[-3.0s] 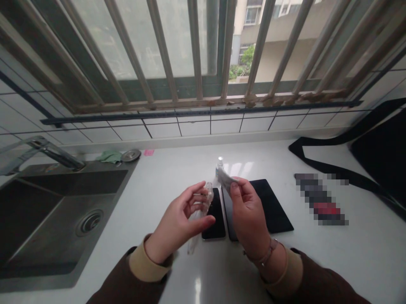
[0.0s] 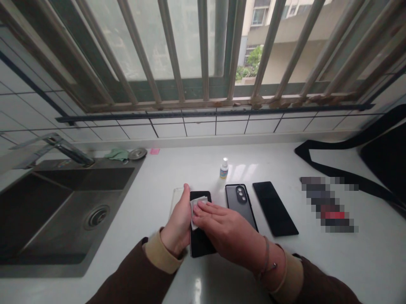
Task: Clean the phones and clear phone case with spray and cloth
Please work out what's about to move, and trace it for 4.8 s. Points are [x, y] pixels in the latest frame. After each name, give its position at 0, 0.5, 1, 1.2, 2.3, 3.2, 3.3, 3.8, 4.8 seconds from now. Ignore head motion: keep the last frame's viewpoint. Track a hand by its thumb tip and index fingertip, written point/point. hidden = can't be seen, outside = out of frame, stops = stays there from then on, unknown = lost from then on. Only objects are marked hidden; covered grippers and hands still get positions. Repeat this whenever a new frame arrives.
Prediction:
gray cleaning cloth: [198, 211] [197, 211] [191, 221] [188, 226] [198, 205] [203, 227] [204, 225] [213, 205] [222, 195]
lilac smartphone: [202, 223] [197, 220] [192, 216] [188, 211] [188, 207] [192, 212] [198, 215] [203, 230] [200, 228]
right hand: [205, 229]/[188, 223] [199, 230]/[188, 217] [194, 248]/[182, 231] [195, 250]/[181, 237] [201, 225]/[192, 211] [199, 221]/[205, 205] [200, 219]/[208, 205] [211, 199]/[217, 198] [223, 186]/[226, 197]

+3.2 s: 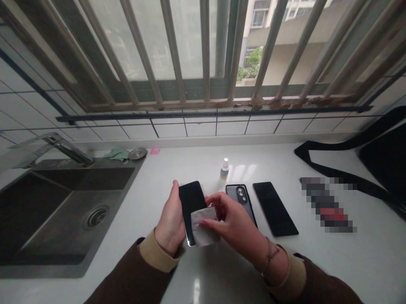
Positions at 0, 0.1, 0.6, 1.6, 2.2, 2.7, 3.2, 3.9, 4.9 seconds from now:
gray cleaning cloth: [204, 227] [205, 225] [214, 205] [223, 195] [211, 233] [217, 203] [211, 233] [206, 221] [210, 209]
lilac smartphone: [193, 212] [199, 215] [204, 230] [201, 228] [199, 226] [202, 238] [193, 205] [190, 202] [213, 216]
left hand: [181, 183]/[198, 191] [186, 183]/[204, 191] [200, 187]/[221, 198] [188, 182]/[217, 205] [193, 186]/[207, 198] [204, 191]/[219, 200] [174, 187]/[193, 182] [170, 187]/[188, 181] [198, 186]/[212, 196]
right hand: [199, 221]/[206, 205] [200, 219]/[209, 205] [212, 199]/[217, 198] [225, 186]/[227, 197] [204, 228]/[217, 221] [220, 191]/[218, 203] [219, 238]/[223, 233] [205, 217]/[224, 219] [205, 212]/[217, 216]

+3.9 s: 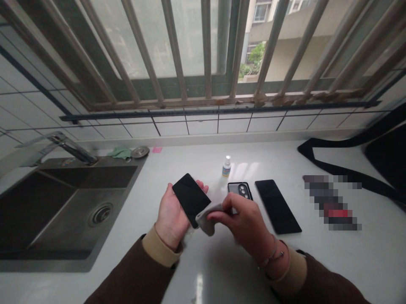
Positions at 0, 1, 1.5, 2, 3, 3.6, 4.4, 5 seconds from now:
gray cleaning cloth: [208, 218] [212, 206] [223, 204] [229, 194] [223, 209] [212, 229] [227, 196] [227, 193]
lilac smartphone: [192, 199] [215, 214] [226, 231] [225, 225] [209, 217] [213, 207] [219, 225] [215, 219]
left hand: [173, 184]/[191, 179] [201, 184]/[215, 193] [241, 233]/[231, 198] [237, 240]/[239, 204] [218, 193]/[227, 197] [206, 186]/[225, 198] [217, 194]/[233, 205] [210, 188]/[229, 198]
right hand: [207, 214]/[227, 216] [208, 210]/[220, 214] [223, 193]/[230, 202] [229, 182]/[233, 192] [238, 193]/[233, 203] [203, 227]/[215, 223] [229, 188]/[232, 192] [227, 188]/[232, 192]

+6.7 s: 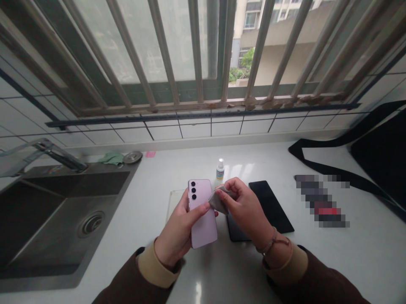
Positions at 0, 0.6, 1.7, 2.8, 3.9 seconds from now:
gray cleaning cloth: [220, 200] [221, 203] [221, 210] [213, 215] [208, 204]
lilac smartphone: [202, 213] [202, 214] [204, 218] [194, 205] [203, 215]
left hand: [212, 203]/[204, 191] [213, 202]/[206, 190] [215, 207]/[210, 194] [210, 203]/[200, 183] [185, 204]/[184, 189]
right hand: [217, 191]/[224, 194] [212, 201]/[218, 187] [215, 197]/[216, 201] [216, 205]/[218, 208] [205, 194]/[206, 199]

